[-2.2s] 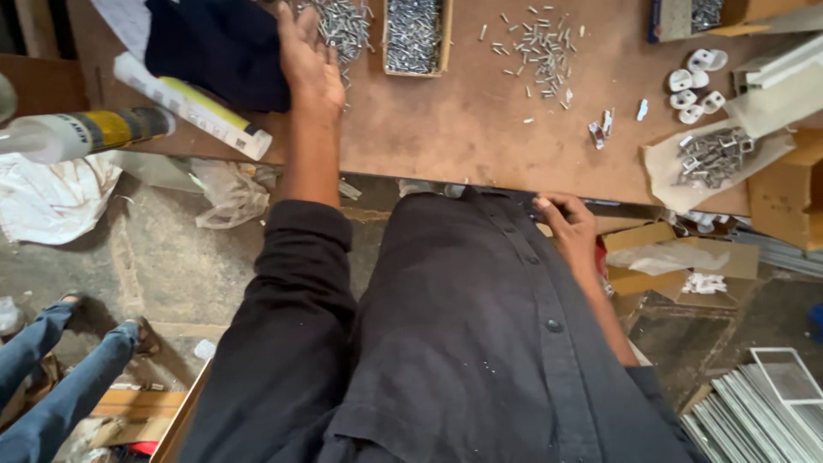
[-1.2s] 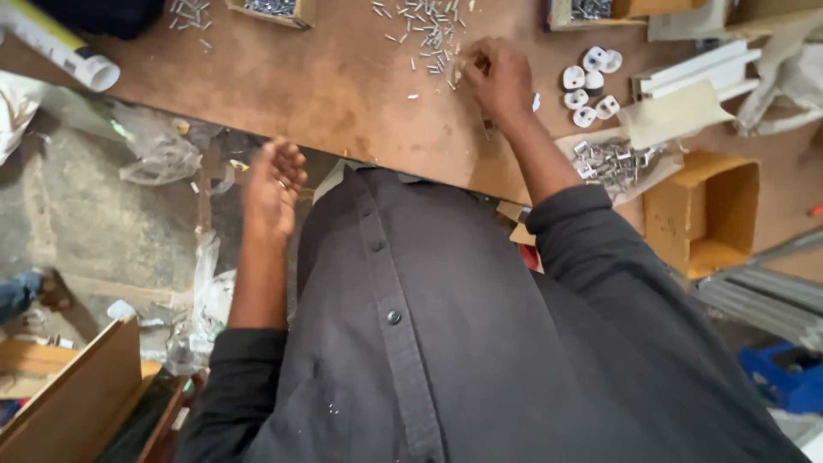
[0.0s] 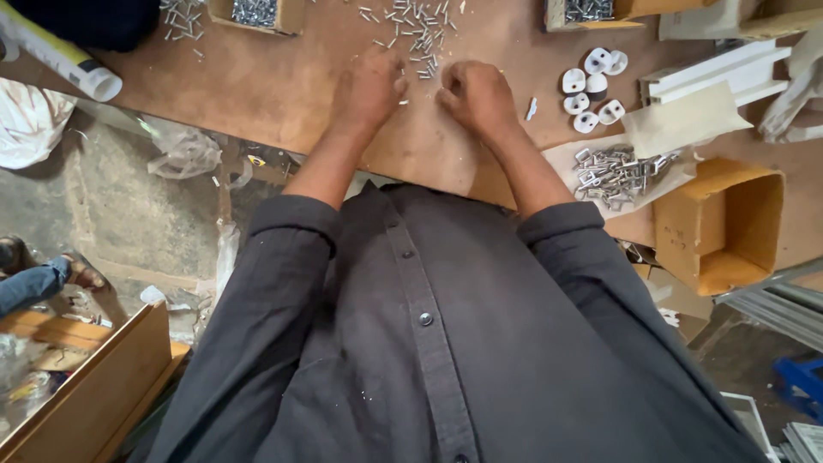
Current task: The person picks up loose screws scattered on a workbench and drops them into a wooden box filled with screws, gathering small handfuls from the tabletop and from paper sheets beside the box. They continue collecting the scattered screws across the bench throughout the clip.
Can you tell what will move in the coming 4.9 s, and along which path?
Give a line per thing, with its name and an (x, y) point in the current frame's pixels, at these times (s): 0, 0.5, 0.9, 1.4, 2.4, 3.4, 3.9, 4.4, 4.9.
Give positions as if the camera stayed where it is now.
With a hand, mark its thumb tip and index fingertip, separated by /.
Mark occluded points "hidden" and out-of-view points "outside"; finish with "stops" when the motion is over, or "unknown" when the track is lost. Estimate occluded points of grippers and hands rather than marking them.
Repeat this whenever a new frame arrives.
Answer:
first handful of small silver screws: hidden hidden hidden (459, 89) (438, 98) (467, 127) (439, 117) (457, 137) (462, 155)
left hand: (404, 78)/(399, 67) (397, 75)/(394, 70) (391, 91)/(387, 83) (425, 61)/(419, 28) (422, 99)/(425, 86) (377, 43)/(373, 31) (392, 110)/(391, 105) (374, 56)/(365, 39) (375, 43)/(366, 37)
right hand: (443, 93)/(450, 86) (431, 76)/(440, 58) (436, 69)/(440, 60) (467, 59)/(451, 69) (454, 71)/(430, 77) (487, 103)/(461, 109) (450, 91)/(430, 101) (474, 113)/(449, 121) (475, 130)/(456, 141)

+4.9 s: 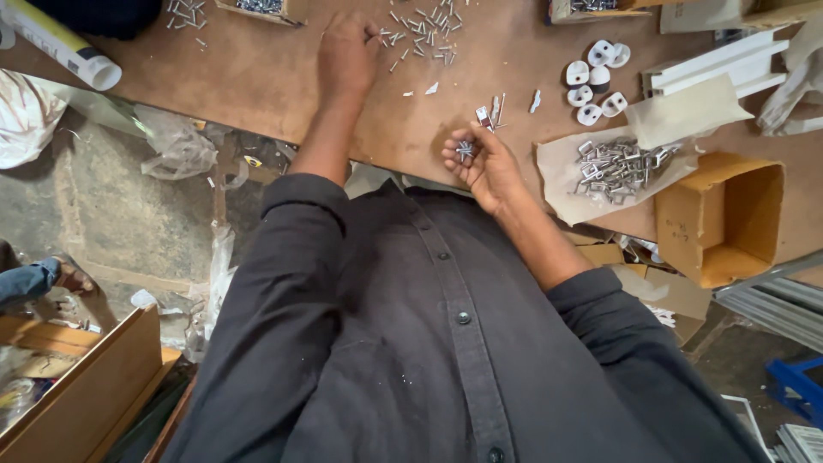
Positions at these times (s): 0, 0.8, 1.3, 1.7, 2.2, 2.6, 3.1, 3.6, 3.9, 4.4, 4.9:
first handful of small silver screws: (464, 149) (451, 142) (505, 140) (492, 169) (520, 193) (528, 235) (523, 239) (538, 224) stops
small flat white piece with a dark red patch: (484, 116) (484, 116) (484, 116) (484, 116) (484, 116) (484, 116) (488, 125) (535, 120) (530, 110) stops
left hand: (378, 37)/(369, 32) (424, 123)/(419, 113) (422, 177)/(429, 161) (445, 177)/(442, 173) (486, 25)/(472, 30) unknown
right hand: (478, 125)/(458, 136) (441, 115)/(440, 129) (504, 113)/(498, 126) (491, 145)/(484, 154) (534, 173)/(521, 180) (545, 219)/(530, 223) (537, 221)/(522, 225) (548, 205)/(535, 208) stops

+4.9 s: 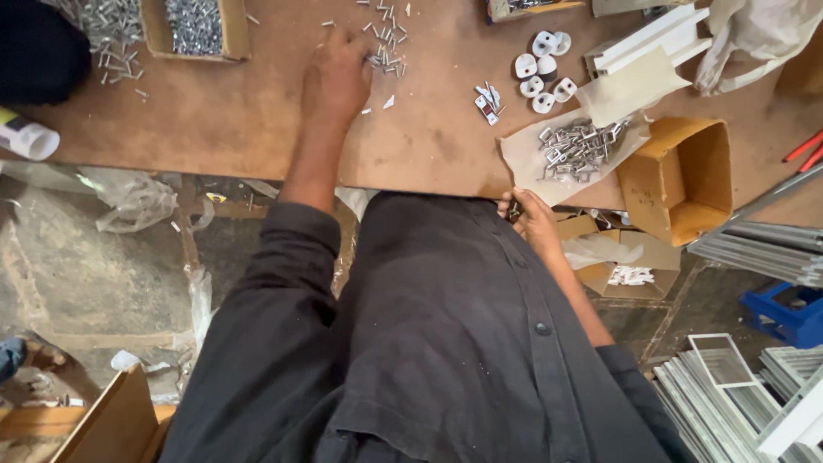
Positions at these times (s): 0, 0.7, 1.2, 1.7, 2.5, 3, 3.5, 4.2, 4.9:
first handful of small silver screws: (514, 208) (388, 117) (303, 152) (319, 183) (276, 180) (299, 165) (329, 128) hidden hidden
left hand: (366, 65)/(369, 50) (337, 115)/(334, 101) (279, 131)/(297, 117) (295, 162)/(312, 161) (255, 164)/(274, 160) (278, 128)/(298, 132) (314, 98)/(334, 97) outside (123, 47)/(112, 28)
right hand: (520, 190)/(509, 196) (392, 97)/(370, 104) (310, 171)/(285, 144) (369, 23)/outside (377, 46)/(366, 30) outside (337, 115)/(323, 102) (382, 162)/(380, 157) (433, 86)/(438, 71)

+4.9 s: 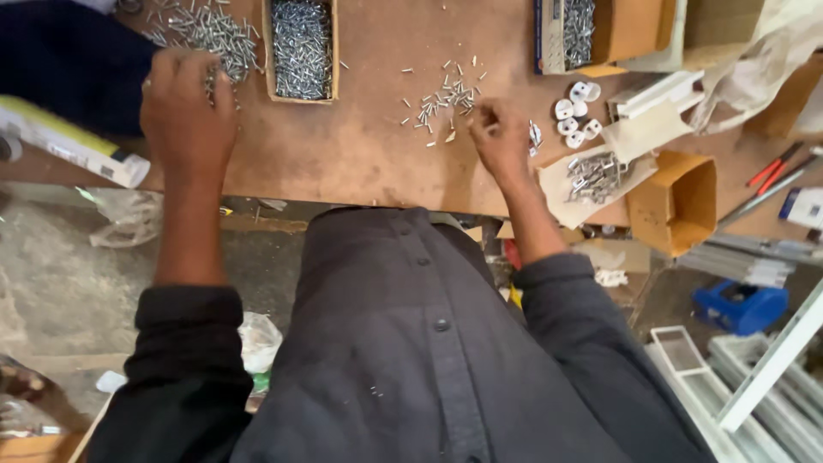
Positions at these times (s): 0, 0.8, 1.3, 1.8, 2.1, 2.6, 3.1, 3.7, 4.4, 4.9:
second handful of small silver screws: hidden hidden hidden (373, 208) (373, 203) (401, 174) (402, 179) (396, 184) stops
left hand: (219, 88)/(214, 71) (356, 220)/(347, 212) (400, 143)/(415, 143) (367, 182)/(375, 185) (365, 181)/(374, 183) (400, 153)/(407, 157) (402, 155)/(410, 159) (391, 159)/(401, 164) stops
right hand: (474, 122)/(479, 109) (460, 98)/(451, 91) (445, 143)/(442, 132) (469, 95)/(457, 70) (460, 87)/(456, 81) (475, 87)/(473, 75) (472, 88)/(473, 83) (483, 96)/(475, 82) (478, 87)/(481, 82) (451, 129)/(449, 119)

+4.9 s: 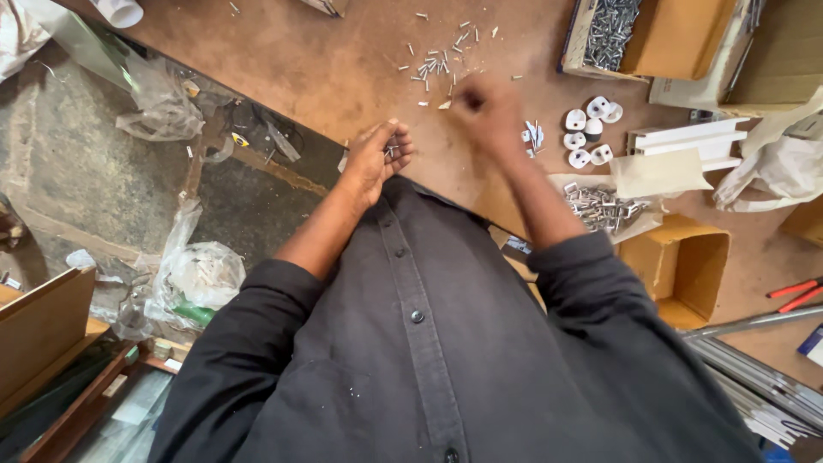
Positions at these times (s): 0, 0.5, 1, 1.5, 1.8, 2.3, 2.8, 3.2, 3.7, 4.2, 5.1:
second handful of small silver screws: (390, 152) (380, 155) (384, 147) (378, 154) (378, 154) (379, 150) (376, 152) (377, 153) (370, 154) stops
left hand: (390, 121)/(401, 131) (382, 127)/(390, 137) (382, 118)/(394, 129) (377, 125)/(387, 134) (379, 125)/(390, 133) (379, 122)/(389, 132) (377, 124)/(386, 133) (379, 125)/(388, 134) (370, 125)/(380, 133) (372, 128)/(381, 137) (370, 132)/(379, 139)
right hand: (456, 104)/(457, 92) (510, 81)/(507, 76) (429, 123)/(431, 109) (481, 83)/(481, 77) (482, 82)/(481, 74) (486, 87)/(484, 81) (495, 86)/(495, 82) (487, 80)/(490, 78) (473, 73)/(477, 71) (527, 79)/(521, 80) (467, 80)/(477, 78)

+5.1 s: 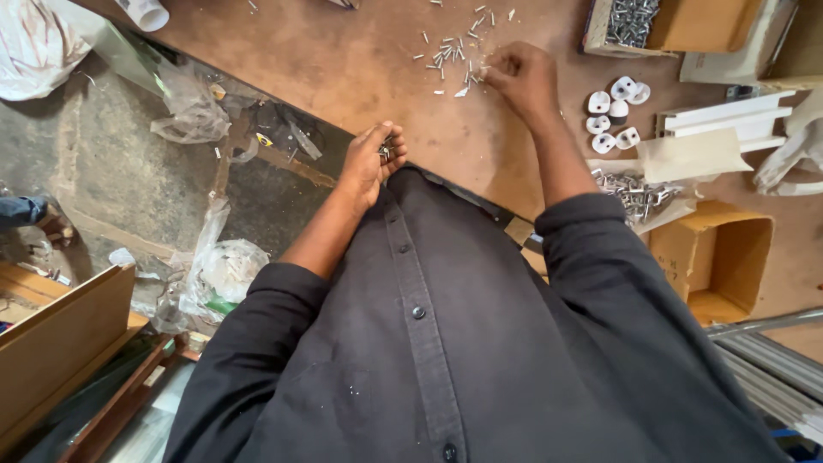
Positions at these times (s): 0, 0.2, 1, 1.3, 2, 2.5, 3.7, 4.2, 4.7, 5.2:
second handful of small silver screws: (385, 152) (386, 152) (390, 146) (403, 124) outside hidden hidden hidden hidden hidden
left hand: (386, 124)/(396, 132) (386, 124)/(395, 132) (389, 119)/(402, 125) (393, 95)/(412, 104) outside outside (352, 144)/(348, 135) (291, 214)/(290, 211) (301, 212)/(298, 207) (306, 223)/(301, 218)
right hand: (484, 66)/(494, 64) (484, 64)/(490, 59) (491, 79)/(487, 78) (427, 95)/(410, 93) (448, 131)/(446, 128) (452, 168)/(451, 166) (493, 87)/(497, 83) (460, 83)/(470, 79) (499, 64)/(499, 63) (472, 69)/(480, 66)

